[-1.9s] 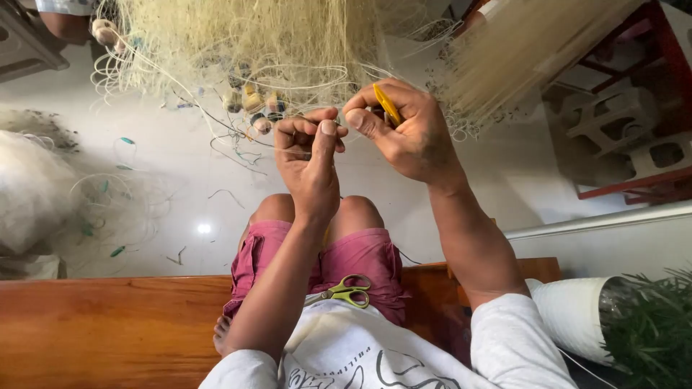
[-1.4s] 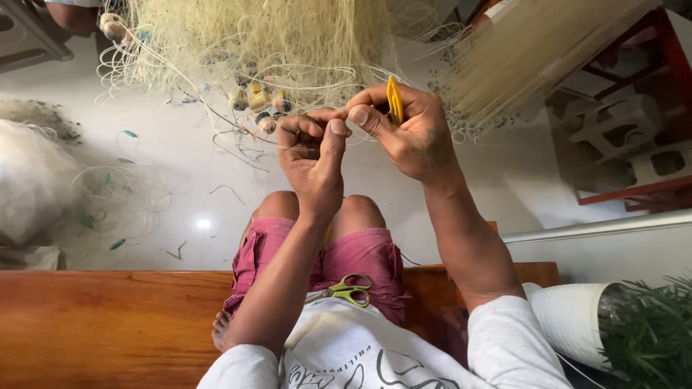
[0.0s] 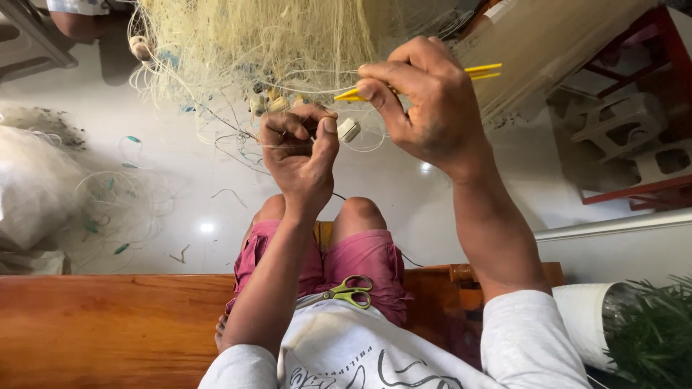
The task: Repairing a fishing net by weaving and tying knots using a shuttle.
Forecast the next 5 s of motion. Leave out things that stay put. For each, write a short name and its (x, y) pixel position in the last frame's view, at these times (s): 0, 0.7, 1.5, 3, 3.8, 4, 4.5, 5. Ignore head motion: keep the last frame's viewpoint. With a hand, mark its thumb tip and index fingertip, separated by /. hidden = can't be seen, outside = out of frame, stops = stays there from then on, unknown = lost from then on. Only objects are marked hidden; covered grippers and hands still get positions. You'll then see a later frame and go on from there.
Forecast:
yellow netting shuttle: (419, 83) (339, 194) (554, 165) (394, 90) (406, 87) (415, 85) (430, 100) (427, 74)
off-white net float: (348, 130) (342, 126) (336, 122) (349, 127) (353, 128) (354, 129) (357, 129) (360, 126)
thin fishing net line: (333, 116) (327, 111) (330, 109) (341, 105) (357, 99) (363, 100) (380, 102) (380, 103)
left hand: (327, 122)/(298, 138) (336, 119)/(307, 126) (324, 115)/(294, 126) (335, 113)/(314, 126) (348, 106)/(324, 122) (361, 110)/(337, 123) (374, 107)/(351, 124) (373, 108)/(341, 114)
right hand: (363, 82)/(362, 68) (339, 215)/(321, 225) (608, 197)/(637, 162) (350, 98)/(341, 82) (366, 91)/(352, 89) (366, 98)/(368, 96) (392, 102)/(390, 100) (444, 72)/(421, 94)

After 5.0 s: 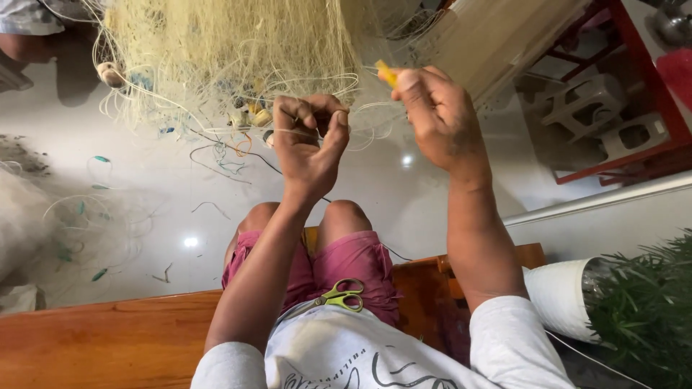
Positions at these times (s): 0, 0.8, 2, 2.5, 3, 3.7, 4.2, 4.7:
yellow netting shuttle: (391, 78) (402, 92) (386, 105) (356, 149) (355, 156) (353, 158) (351, 137) (314, 127)
off-white net float: (330, 134) (335, 128) (318, 138) (317, 144) (319, 148) (322, 143) (325, 139) (313, 136)
thin fishing net line: (347, 110) (328, 114) (305, 131) (309, 141) (312, 144) (310, 143) (298, 133) (304, 132)
left hand: (340, 116)/(309, 124) (321, 116)/(288, 123) (294, 133)/(280, 147) (302, 143)/(286, 157) (304, 147)/(288, 163) (301, 147)/(284, 164) (288, 137)/(264, 153) (300, 132)/(271, 145)
right hand: (407, 75)/(387, 97) (367, 94)/(361, 85) (339, 109)/(342, 117) (323, 129)/(320, 129) (325, 131)/(322, 132) (322, 133)/(319, 131) (368, 126)/(331, 103) (326, 120)/(318, 120)

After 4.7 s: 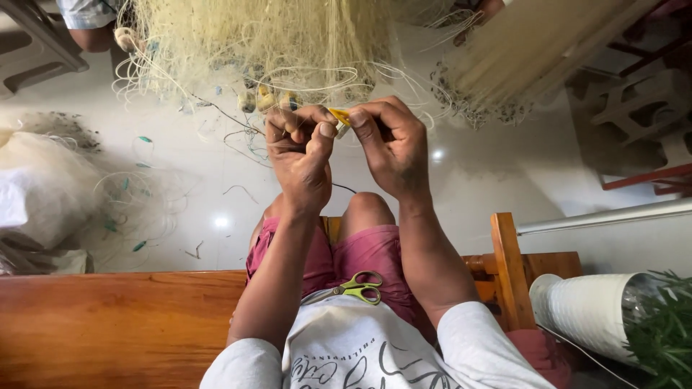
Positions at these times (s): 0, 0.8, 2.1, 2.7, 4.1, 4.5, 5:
yellow netting shuttle: (343, 118) (346, 236) (408, 128) (354, 118) (361, 117) (367, 121) (368, 106)
thin fishing net line: (332, 123) (343, 120) (331, 110) (328, 112) (334, 109) (332, 106) (335, 116)
left hand: (328, 123)/(299, 134) (338, 124)/(311, 143) (323, 111)/(297, 130) (324, 113)/(298, 132) (331, 110)/(305, 129) (329, 107)/(303, 126) (331, 116)/(304, 134)
right hand: (355, 111)/(347, 111) (331, 249)/(320, 262) (415, 120)/(417, 104) (367, 119)/(358, 109) (371, 120)/(365, 108) (364, 115)/(358, 106) (373, 115)/(368, 111)

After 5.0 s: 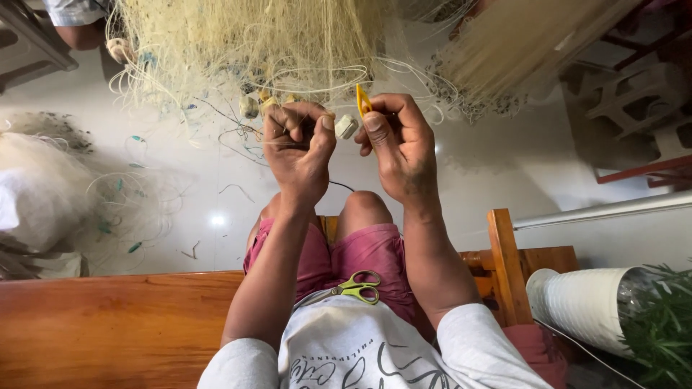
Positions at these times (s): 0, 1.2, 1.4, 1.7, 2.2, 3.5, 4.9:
yellow netting shuttle: (364, 106) (406, 160) (395, 170) (381, 151) (387, 129) (370, 153) (406, 101)
thin fishing net line: (331, 117) (327, 127) (328, 119) (327, 120) (336, 125) (334, 138) (324, 142)
left hand: (327, 117)/(299, 135) (322, 125)/(286, 137) (324, 122)/(292, 140) (327, 122)/(303, 146) (332, 129)/(312, 151) (333, 142)/(316, 162) (322, 142)/(289, 164)
right hand: (370, 116)/(365, 111) (365, 155)/(388, 107) (352, 155)/(366, 108) (349, 139)/(347, 106) (348, 123)/(345, 118) (340, 140)/(337, 141) (351, 108)/(347, 100)

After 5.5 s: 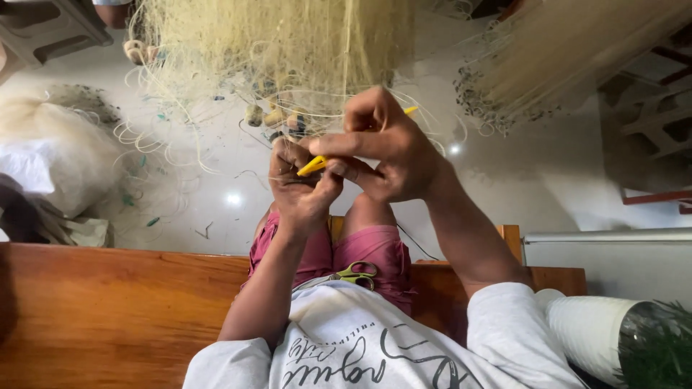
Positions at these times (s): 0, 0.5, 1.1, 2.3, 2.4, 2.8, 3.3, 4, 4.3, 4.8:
yellow netting shuttle: (351, 142) (347, 255) (357, 147) (363, 178) (362, 177) (384, 190) (352, 337) (379, 116) (331, 150) (484, 291)
thin fishing net line: (330, 165) (338, 149) (331, 150) (338, 157) (338, 159) (308, 144) (305, 134) (304, 132) (313, 143) (333, 140)
left hand: (339, 171)/(303, 172) (338, 150)/(304, 159) (329, 150)/(289, 155) (338, 155)/(301, 161) (340, 156)/(303, 162) (302, 145)/(283, 159) (320, 147)/(280, 153) (290, 129)/(288, 154) (325, 142)/(317, 162) (326, 143)/(316, 155)
right hand: (333, 161)/(321, 155) (327, 265)/(317, 285) (369, 155)/(364, 145) (353, 177)/(350, 196) (349, 173)/(355, 195) (369, 189)/(357, 188) (377, 253)/(365, 241) (349, 126)/(343, 116) (341, 157)/(334, 136) (469, 307)/(486, 290)

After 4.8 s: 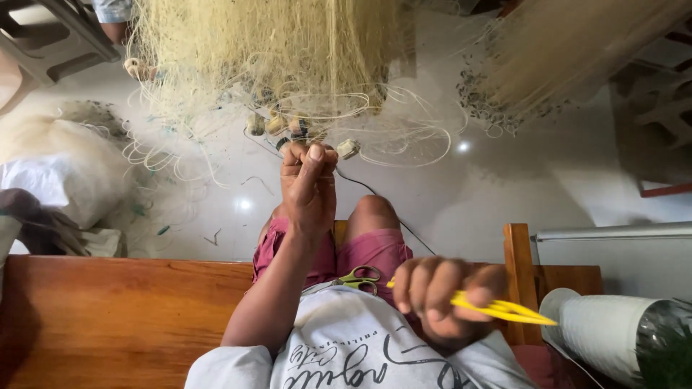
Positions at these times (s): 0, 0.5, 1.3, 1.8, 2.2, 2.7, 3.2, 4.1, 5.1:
yellow netting shuttle: (471, 303) (404, 263) (392, 116) (322, 138) (539, 258) (409, 240) (463, 254) (391, 112) (432, 286)
off-white net float: (347, 148) (353, 140) hidden hidden hidden hidden (304, 143) hidden hidden
thin fishing net line: (324, 149) (330, 139) (312, 132) (315, 135) (333, 138) (336, 139) (287, 150) (296, 159) (311, 172)
left hand: (317, 153)/(309, 165) (336, 139)/(305, 158) (294, 127)/(294, 145) (323, 137)/(317, 154) (327, 138)/(320, 157) (338, 144)/(311, 163) (274, 158)/(280, 156) (278, 159)/(286, 152) (325, 172)/(299, 175)
right hand: (457, 318)/(472, 302) (403, 271)/(391, 269) (361, 125)/(356, 115) (332, 145)/(327, 119) (551, 273)/(544, 255) (407, 257)/(392, 258) (445, 259)/(443, 239) (345, 127)/(349, 119) (431, 303)/(413, 273)

